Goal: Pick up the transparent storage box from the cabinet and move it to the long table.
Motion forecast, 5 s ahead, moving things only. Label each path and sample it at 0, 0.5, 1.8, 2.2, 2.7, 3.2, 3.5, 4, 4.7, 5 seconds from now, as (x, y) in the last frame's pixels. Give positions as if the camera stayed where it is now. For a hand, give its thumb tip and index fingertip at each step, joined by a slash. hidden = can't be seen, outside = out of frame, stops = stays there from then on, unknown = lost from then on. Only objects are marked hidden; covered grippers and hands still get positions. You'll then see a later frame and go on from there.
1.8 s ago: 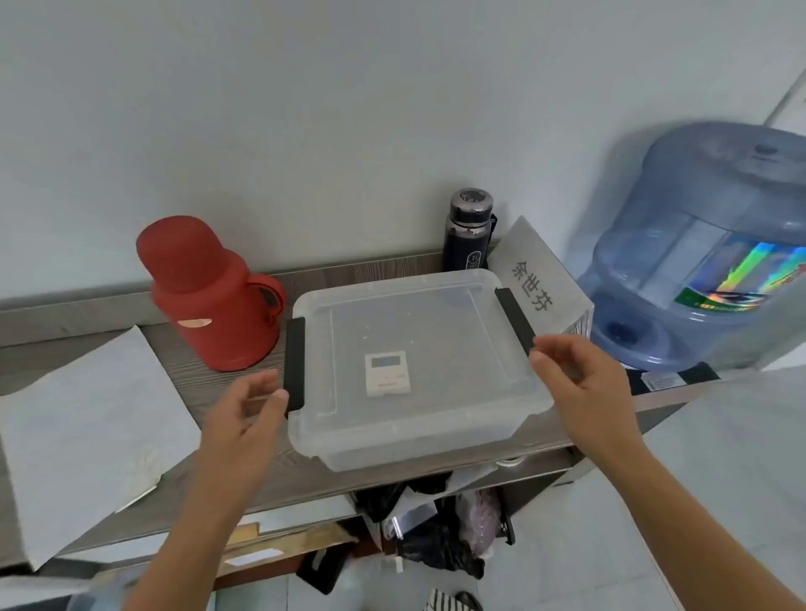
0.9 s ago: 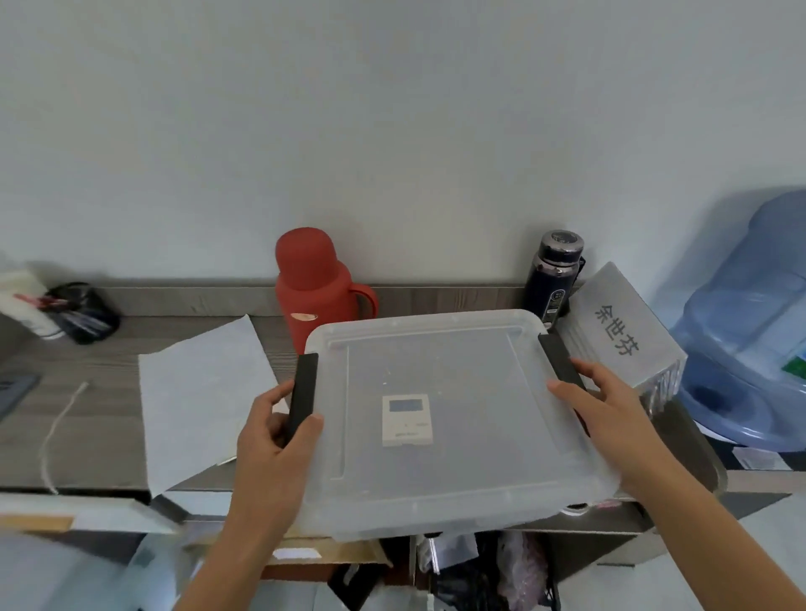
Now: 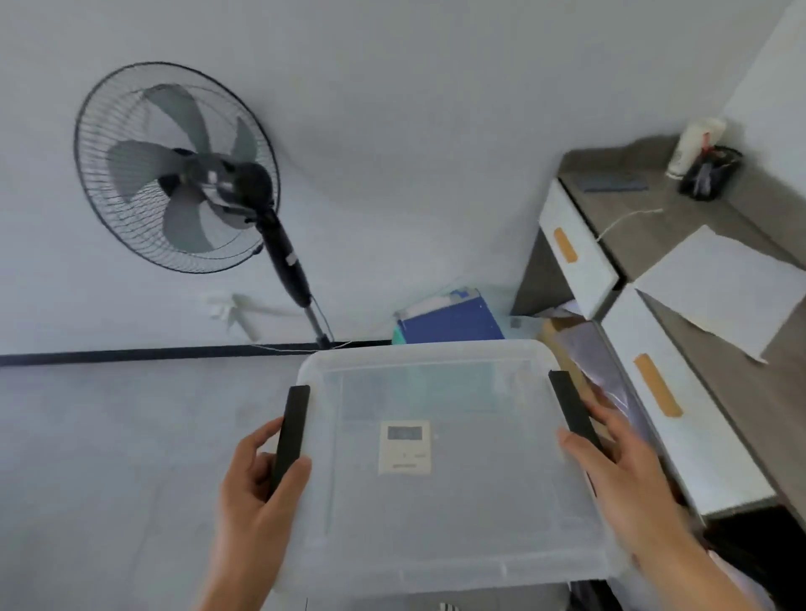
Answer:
transparent storage box with black latches: (443, 471) (112, 500) outside outside outside outside outside outside outside outside
transparent box lid: (441, 454) (97, 488) outside outside outside outside outside outside outside outside
white digital timer: (404, 447) (64, 501) outside outside outside outside outside outside outside outside
left hand: (305, 462)/(296, 423) outside outside outside outside outside outside outside outside outside
right hand: (560, 431)/(568, 397) (209, 413)/(219, 382) outside outside outside outside outside outside outside outside

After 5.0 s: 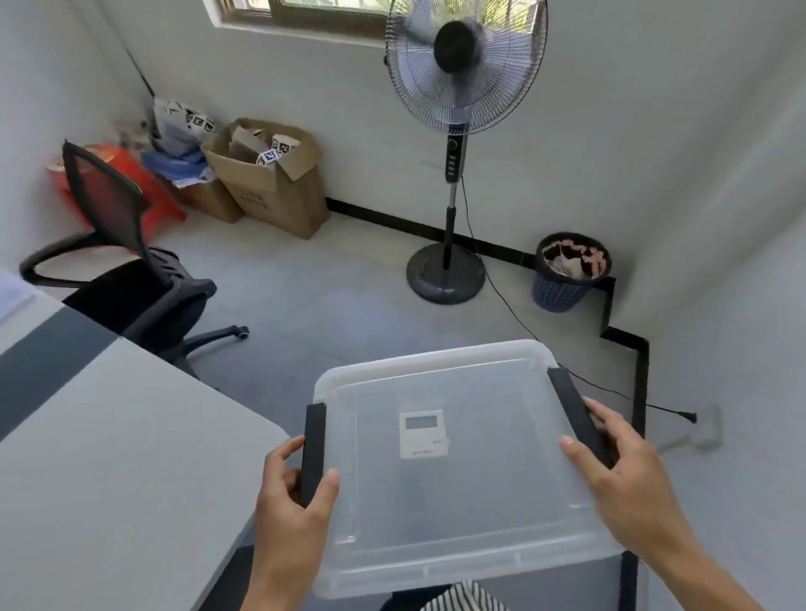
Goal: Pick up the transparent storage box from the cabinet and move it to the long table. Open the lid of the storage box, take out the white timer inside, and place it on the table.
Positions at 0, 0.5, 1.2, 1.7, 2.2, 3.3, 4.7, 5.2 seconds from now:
transparent storage box with black latches: (453, 470) (374, 246) (247, 224) (117, 286) (69, 378) (84, 401) stops
transparent box lid: (452, 456) (384, 276) (262, 274) (154, 337) (124, 435) (120, 434) outside outside
white digital timer: (423, 433) (348, 243) (224, 251) (93, 330) (68, 432) (78, 457) (78, 457) (85, 457)
left hand: (338, 474)/(321, 441) (292, 249)/(274, 230) (210, 273)/(181, 276) (76, 355)/(50, 374) (84, 423)/(71, 465) (97, 440)/(109, 445) (87, 466)/(83, 495) (93, 463)/(91, 493)
right hand: (559, 439)/(574, 398) (436, 213)/(442, 192) (253, 170)/(241, 162) (101, 227)/(84, 227) (3, 338)/outside (19, 337)/(33, 347) outside (97, 432)/(51, 470)

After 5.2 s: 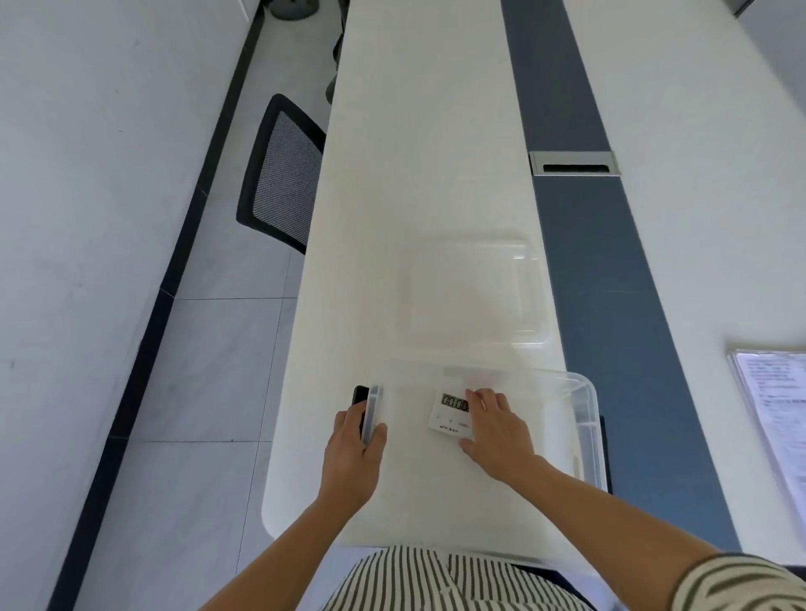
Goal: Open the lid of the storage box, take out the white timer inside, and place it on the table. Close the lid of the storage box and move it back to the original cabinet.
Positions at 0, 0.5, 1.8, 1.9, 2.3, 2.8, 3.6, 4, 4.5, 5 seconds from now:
white digital timer: (452, 413) (451, 433) (488, 491) (512, 503) (677, 434) (679, 357) (654, 303) stops
left hand: (380, 421)/(372, 399) (416, 426)/(409, 376) (443, 458)/(459, 451) (473, 459)/(491, 457) (589, 389)/(582, 377) (584, 370)/(538, 352) (573, 368)/(537, 367) (575, 363)/(537, 352) (393, 426)/(359, 416) (375, 433)/(355, 433)
right hand: (463, 438)/(471, 389) (466, 466)/(467, 420) (505, 574)/(519, 452) (543, 575)/(550, 458) (690, 477)/(706, 420) (666, 357)/(703, 361) (644, 335)/(659, 299) (637, 318)/(640, 284) (546, 302)/(556, 305) (581, 303)/(585, 312)

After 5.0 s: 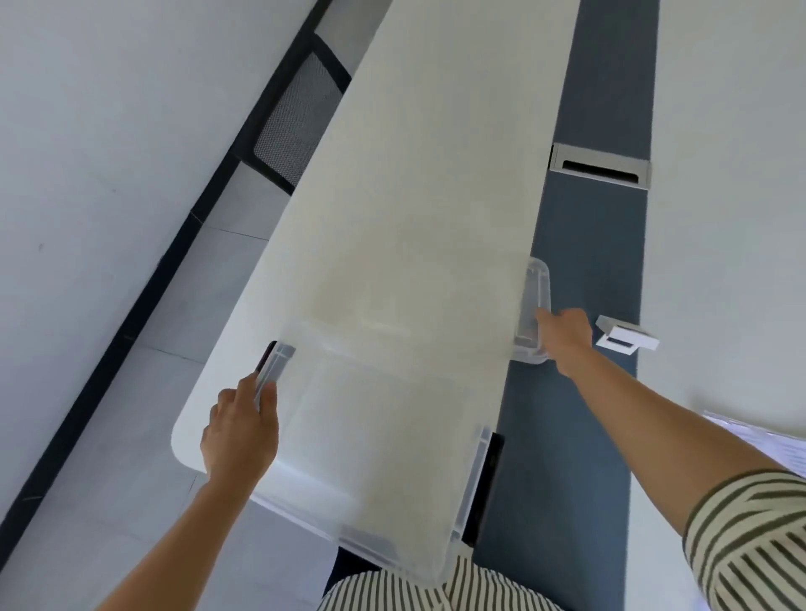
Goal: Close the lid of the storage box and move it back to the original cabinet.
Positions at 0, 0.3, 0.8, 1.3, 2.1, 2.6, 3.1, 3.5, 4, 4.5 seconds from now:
transparent storage box with black latches: (368, 451) (368, 451) (368, 451) (368, 451) (353, 431) (350, 434) (315, 457) (161, 600) outside outside
transparent box lid: (435, 292) (460, 302) (361, 446) (367, 439) (363, 417) (361, 419) (331, 437) (193, 561) outside outside
left hand: (266, 386)/(256, 382) (268, 385)/(266, 375) (238, 403)/(247, 380) (255, 405)/(253, 389) (270, 375)/(264, 385) (266, 377)/(258, 381) (206, 413)/(210, 396) outside outside outside
right hand: (538, 316)/(543, 327) (567, 339)/(559, 339) (459, 500)/(467, 486) (455, 492)/(481, 479) (447, 484)/(485, 478) (441, 482)/(485, 467) (413, 491)/(453, 468) (266, 568)/(297, 508) outside/(29, 545) outside

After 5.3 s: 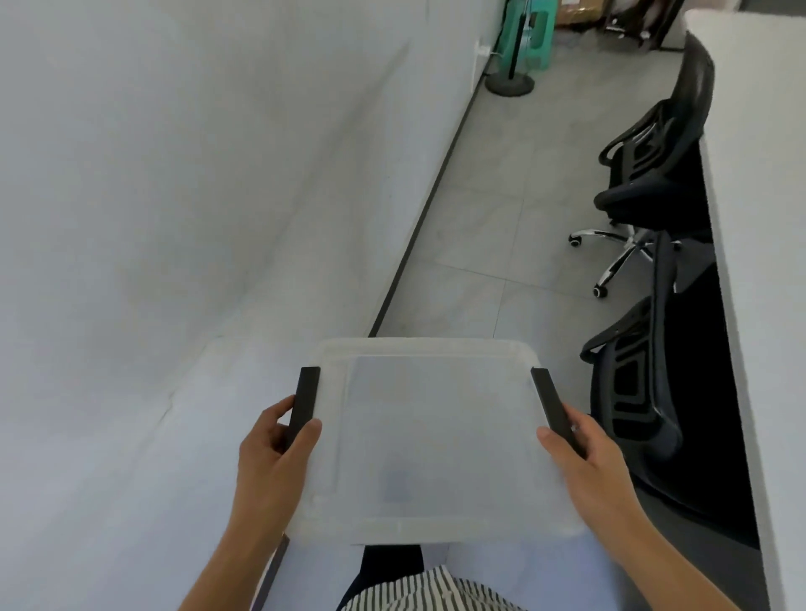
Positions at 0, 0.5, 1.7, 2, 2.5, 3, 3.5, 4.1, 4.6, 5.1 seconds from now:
transparent storage box with black latches: (431, 443) (485, 200) outside outside outside outside outside outside outside outside
transparent box lid: (429, 431) (487, 194) outside outside outside outside outside outside outside outside
left hand: (314, 421)/(305, 394) (419, 162)/(417, 152) outside outside outside outside outside outside outside outside
right hand: (537, 430)/(540, 404) (563, 217)/(581, 210) outside outside outside outside outside outside outside outside

